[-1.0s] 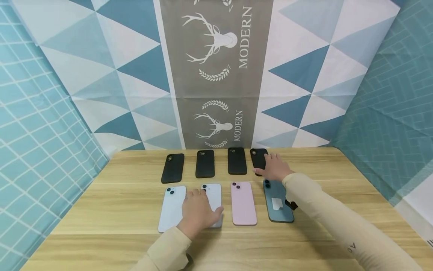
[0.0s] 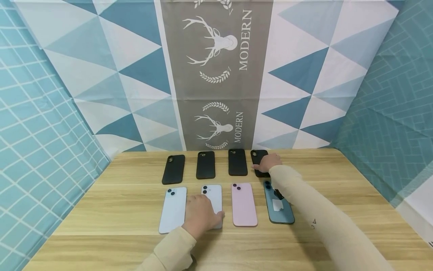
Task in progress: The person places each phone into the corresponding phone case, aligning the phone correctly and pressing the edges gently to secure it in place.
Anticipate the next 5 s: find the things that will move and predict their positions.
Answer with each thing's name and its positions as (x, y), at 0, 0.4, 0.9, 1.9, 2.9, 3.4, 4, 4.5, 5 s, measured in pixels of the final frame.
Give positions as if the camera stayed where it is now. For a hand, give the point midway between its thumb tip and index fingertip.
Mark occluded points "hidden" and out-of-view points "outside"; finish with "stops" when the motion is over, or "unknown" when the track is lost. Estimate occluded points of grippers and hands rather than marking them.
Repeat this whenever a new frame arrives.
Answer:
white phone: (212, 205) (212, 204) (214, 204) (213, 204) (213, 205) (217, 194) (214, 183) (220, 180) (218, 179)
black phone case: (261, 163) (261, 163) (261, 163) (264, 163) (264, 157) (244, 163) (224, 178) stops
left hand: (208, 213) (209, 214) (210, 212) (211, 208) (202, 199) (205, 190) (205, 179) stops
right hand: (257, 168) (256, 170) (259, 166) (267, 164) (270, 160) (250, 168) (233, 183) stops

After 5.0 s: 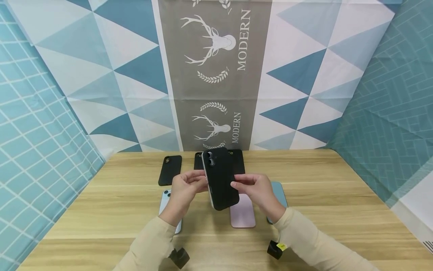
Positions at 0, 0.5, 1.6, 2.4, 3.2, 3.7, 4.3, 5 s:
white phone: (216, 180) (219, 180) (225, 176) (224, 166) (229, 162) (229, 161) (229, 163) (226, 170)
black phone case: (221, 178) (224, 180) (225, 176) (224, 166) (229, 162) (229, 161) (229, 163) (226, 170)
left hand: (203, 179) (206, 178) (211, 175) (209, 164) (217, 186) (217, 189) (217, 187) (215, 186)

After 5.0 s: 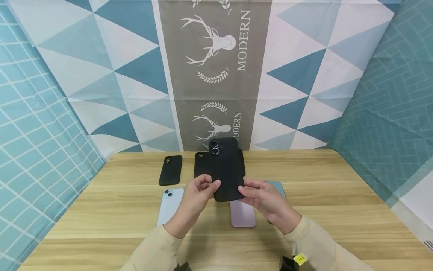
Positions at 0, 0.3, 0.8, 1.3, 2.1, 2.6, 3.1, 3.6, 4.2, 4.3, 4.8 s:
white phone: (226, 169) (225, 172) (231, 179) (233, 183) (227, 192) (229, 196) (232, 201) (231, 202) (230, 203) (229, 203) (230, 208)
black phone case: (226, 169) (225, 172) (231, 179) (233, 183) (227, 192) (229, 196) (232, 201) (231, 202) (230, 203) (229, 203) (230, 208)
left hand: (215, 185) (213, 188) (217, 193) (221, 197) (214, 185) (216, 188) (221, 194) (219, 186) (216, 186) (216, 186) (219, 188)

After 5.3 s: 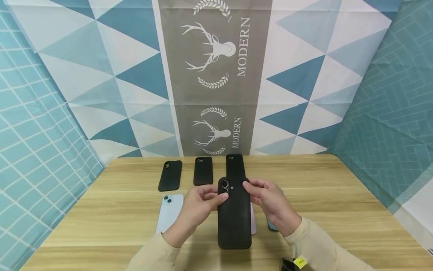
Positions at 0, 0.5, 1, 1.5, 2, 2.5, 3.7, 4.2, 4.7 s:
white phone: (234, 212) (233, 215) (229, 218) (229, 219) (232, 215) (231, 216) (226, 210) (227, 207) (227, 204)
black phone case: (234, 212) (233, 215) (229, 218) (229, 219) (232, 215) (231, 216) (226, 210) (227, 207) (227, 204)
left hand: (222, 193) (218, 186) (214, 188) (215, 189) (217, 192) (219, 197) (213, 188) (213, 192) (217, 198)
right hand: (239, 185) (237, 188) (233, 190) (233, 190) (236, 184) (235, 187) (228, 201) (227, 199) (229, 195)

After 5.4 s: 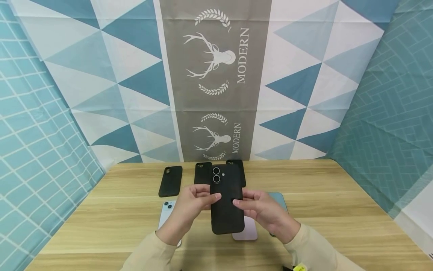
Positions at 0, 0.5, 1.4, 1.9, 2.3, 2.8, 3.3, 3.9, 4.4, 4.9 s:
white phone: (227, 199) (227, 198) (229, 194) (227, 190) (224, 187) (226, 188) (227, 186) (222, 200) (213, 209) (210, 217)
black phone case: (227, 199) (227, 198) (229, 194) (227, 190) (224, 187) (226, 188) (227, 186) (222, 200) (213, 209) (210, 217)
left hand: (216, 194) (216, 192) (218, 206) (215, 201) (211, 198) (214, 199) (217, 208) (213, 215) (204, 224) (201, 230)
right hand: (227, 199) (226, 203) (227, 198) (229, 197) (227, 208) (228, 209) (229, 208) (226, 220) (248, 209) (266, 211)

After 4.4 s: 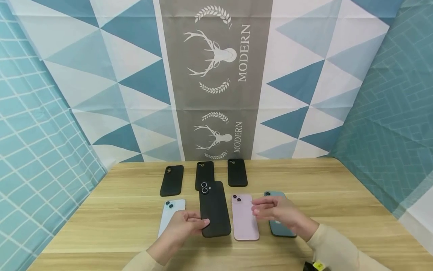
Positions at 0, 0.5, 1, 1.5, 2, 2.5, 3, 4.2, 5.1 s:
white phone: (214, 209) (211, 216) stops
black phone case: (214, 209) (211, 216) stops
left hand: (205, 224) (202, 231) (203, 232) (201, 228) (198, 232) (196, 232) (178, 197) (171, 187) (161, 180)
right hand: (249, 209) (268, 211) (270, 215) (270, 215) (270, 216) (270, 217) (274, 228) (277, 218) (282, 216)

